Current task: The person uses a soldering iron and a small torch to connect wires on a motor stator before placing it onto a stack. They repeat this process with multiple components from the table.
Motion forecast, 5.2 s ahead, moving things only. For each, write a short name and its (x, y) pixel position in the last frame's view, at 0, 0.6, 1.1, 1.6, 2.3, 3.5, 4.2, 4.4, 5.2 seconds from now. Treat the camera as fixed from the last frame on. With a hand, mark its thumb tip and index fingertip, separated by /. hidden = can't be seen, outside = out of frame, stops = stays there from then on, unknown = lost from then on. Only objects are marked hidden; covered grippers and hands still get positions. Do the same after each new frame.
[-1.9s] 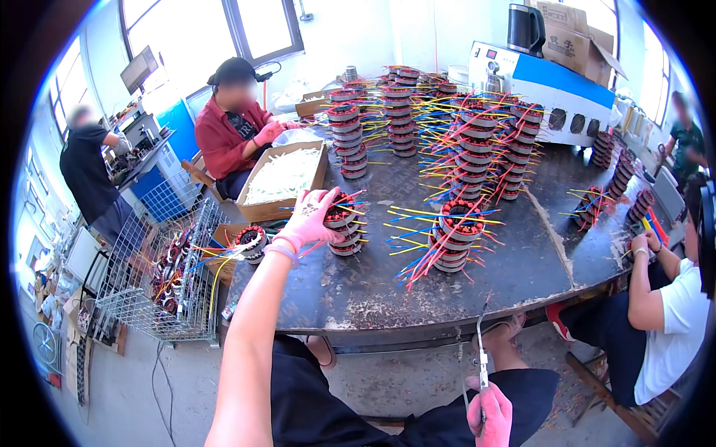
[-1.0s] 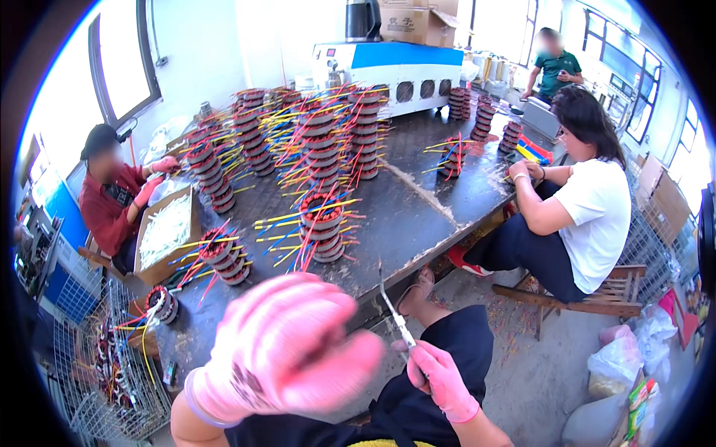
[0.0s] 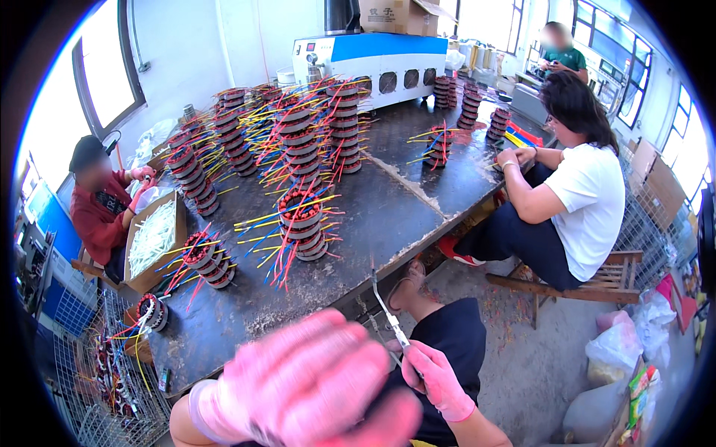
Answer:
small gas torch with white handle: (398, 332) (408, 316) (384, 332) (324, 358) (321, 355) (333, 379) (327, 378) stops
red-wound motor stator with colored wires: (299, 208) (307, 212) (251, 274) (244, 330) (239, 327) (242, 331) (244, 322) stops
left hand: (378, 382)/(392, 370) (319, 232)/(299, 186) (263, 309)/(243, 243) (254, 354)/(236, 309) (258, 340)/(233, 304) (256, 354)/(233, 306) (255, 347)/(242, 304) (255, 347)/(242, 303) unknown
right hand: (410, 347)/(388, 346) (416, 333)/(396, 331) (395, 349)/(373, 346) (334, 370)/(321, 373) (330, 370)/(321, 372) (342, 391)/(337, 394) (337, 391)/(331, 394) stops

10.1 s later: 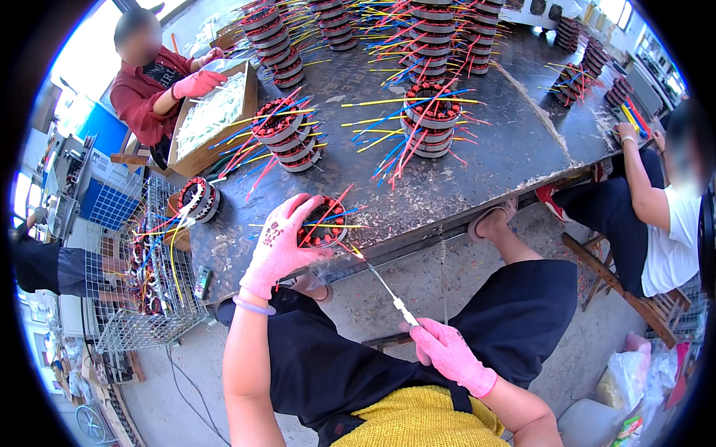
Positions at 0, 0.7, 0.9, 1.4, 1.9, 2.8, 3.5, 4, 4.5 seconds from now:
small gas torch with white handle: (405, 312) (403, 311) (402, 308) (403, 309) (402, 310) (409, 303) (450, 285) (410, 306) (408, 306)
right hand: (414, 329)/(401, 332) (413, 330)/(401, 331) (412, 328)/(399, 329) (412, 328)/(399, 329) (411, 328)/(398, 329) (419, 323)/(405, 321) (460, 309)/(444, 308) (421, 327)/(407, 327) (418, 328)/(404, 326)

